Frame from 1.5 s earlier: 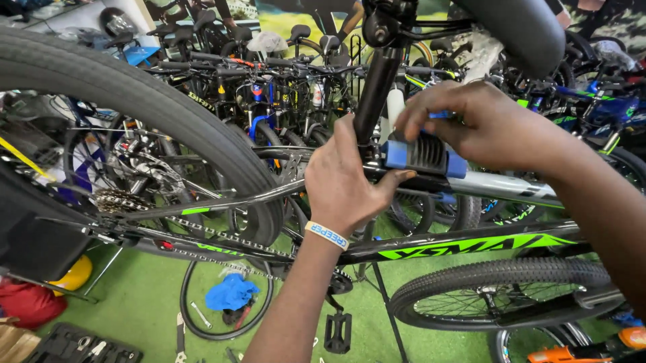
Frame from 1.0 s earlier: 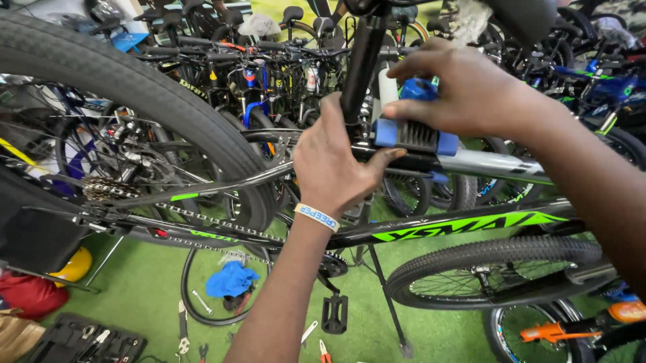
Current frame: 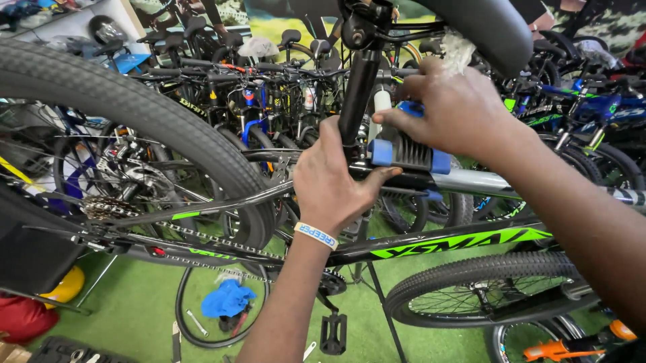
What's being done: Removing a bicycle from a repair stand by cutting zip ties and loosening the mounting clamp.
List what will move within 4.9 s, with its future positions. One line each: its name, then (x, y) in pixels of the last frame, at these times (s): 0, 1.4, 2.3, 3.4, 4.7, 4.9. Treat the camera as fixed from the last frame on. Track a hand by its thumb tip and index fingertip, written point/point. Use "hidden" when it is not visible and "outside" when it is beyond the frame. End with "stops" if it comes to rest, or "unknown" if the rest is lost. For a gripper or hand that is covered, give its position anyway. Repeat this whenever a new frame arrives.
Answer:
blue clamp knob: (410, 110) (416, 108) (416, 113) (416, 114) (421, 107) (422, 115)
left hand: (402, 164)/(341, 128) (406, 162)/(344, 129) (409, 161)/(346, 128) (389, 157)/(345, 128) (400, 157)/(348, 130) (408, 158)/(350, 130)
right hand: (377, 117)/(400, 105) (399, 116)/(395, 98) (401, 113)/(406, 92) (417, 118)/(397, 113) (392, 114)/(422, 115) (423, 122)/(399, 114)

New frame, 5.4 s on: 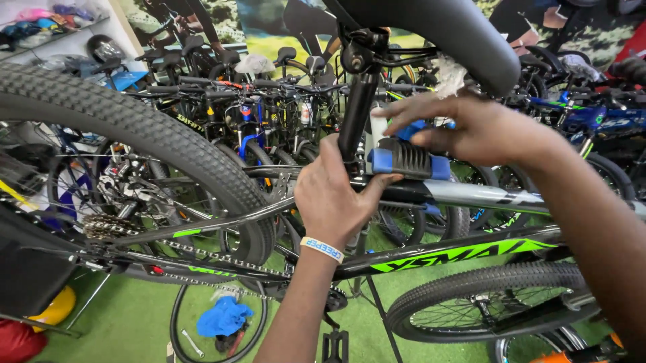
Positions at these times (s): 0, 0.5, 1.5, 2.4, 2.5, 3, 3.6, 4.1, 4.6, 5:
left hand: (397, 170)/(342, 150) (391, 170)/(343, 148) (399, 172)/(345, 143) (405, 176)/(345, 146) (404, 176)/(344, 145) (405, 176)/(346, 147) (402, 174)/(341, 150) (401, 174)/(342, 148) (400, 176)/(346, 146) (382, 172)/(343, 143)
right hand: (413, 138)/(388, 132) (400, 132)/(384, 135) (429, 149)/(407, 153) (408, 118)/(409, 117) (390, 117)/(406, 118) (395, 126)/(386, 119) (406, 138)/(393, 136) (400, 134)/(390, 117) (395, 133)/(390, 115) (407, 165)/(423, 113)

